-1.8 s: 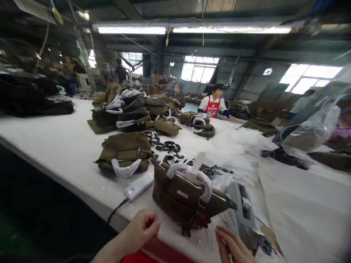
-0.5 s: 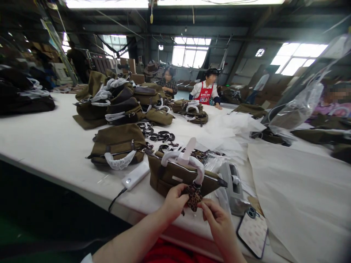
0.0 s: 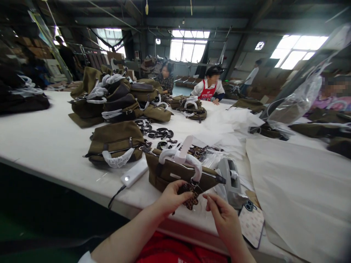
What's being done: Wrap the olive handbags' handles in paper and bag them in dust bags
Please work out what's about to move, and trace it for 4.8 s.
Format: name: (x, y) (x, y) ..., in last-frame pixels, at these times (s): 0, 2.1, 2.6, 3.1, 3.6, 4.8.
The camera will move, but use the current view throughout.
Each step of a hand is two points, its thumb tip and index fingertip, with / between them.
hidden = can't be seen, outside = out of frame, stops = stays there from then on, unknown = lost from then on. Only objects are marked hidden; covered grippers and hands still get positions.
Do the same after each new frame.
left hand: (196, 194)/(192, 189) (196, 181)/(193, 185) (192, 181)/(192, 184) (187, 174)/(184, 178) (188, 180)/(188, 184) (189, 186)/(193, 186)

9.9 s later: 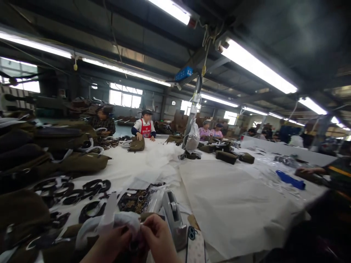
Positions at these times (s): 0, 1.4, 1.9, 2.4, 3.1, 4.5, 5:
olive handbag with wrapped handles: (104, 241) hidden (100, 249) (98, 245) (99, 244) (94, 250) (98, 245)
right hand: (141, 226)/(143, 231) outside/(154, 256) (149, 257)/(147, 249) (143, 258)/(149, 258) outside (148, 224)/(146, 228) (134, 257)/(137, 253)

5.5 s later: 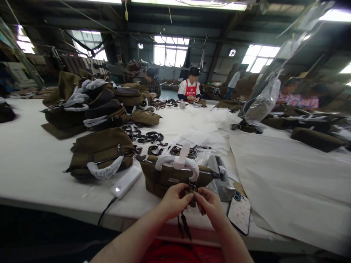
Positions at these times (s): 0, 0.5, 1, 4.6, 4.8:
leopard-print bag charm: (192, 198) (190, 198) (183, 184) (173, 186) (175, 184)
left hand: (193, 194)/(194, 191) (193, 193)/(193, 193) (186, 180)/(179, 187) (182, 172)/(179, 179) (184, 170)/(182, 176)

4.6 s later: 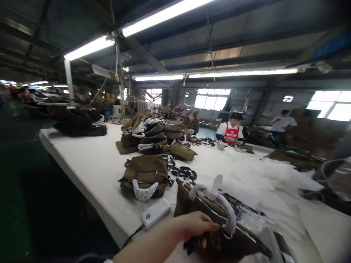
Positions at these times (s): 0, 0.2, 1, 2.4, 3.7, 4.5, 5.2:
leopard-print bag charm: (212, 238) (213, 236) (217, 256) (223, 252) (228, 262) outside hidden
left hand: (223, 226)/(217, 236) (224, 225)/(220, 234) (225, 249)/(215, 252) (230, 244)/(228, 250) (231, 251)/(230, 248) (228, 253)/(229, 250) (222, 247)/(226, 252)

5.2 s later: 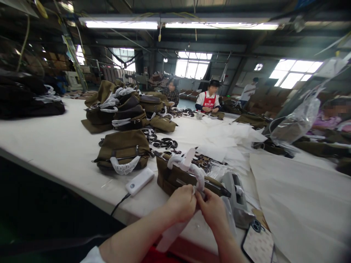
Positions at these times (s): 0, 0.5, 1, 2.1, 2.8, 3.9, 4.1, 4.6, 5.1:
small white tissue paper sheet: (180, 221) (176, 229) (178, 220) (177, 233) hidden (184, 219) (184, 218) (190, 214) (191, 214)
left hand: (196, 195)/(199, 198) (196, 204)/(196, 201) (190, 192)/(192, 201) (197, 204)/(191, 202) (193, 209)/(193, 200) (197, 201)/(198, 199) (198, 202)/(198, 199) (200, 200)/(197, 197) (200, 199)/(197, 196)
right hand: (196, 190)/(197, 198) (196, 198)/(197, 207) (194, 195)/(195, 205) (191, 193)/(195, 196) (194, 196)/(193, 204) unknown

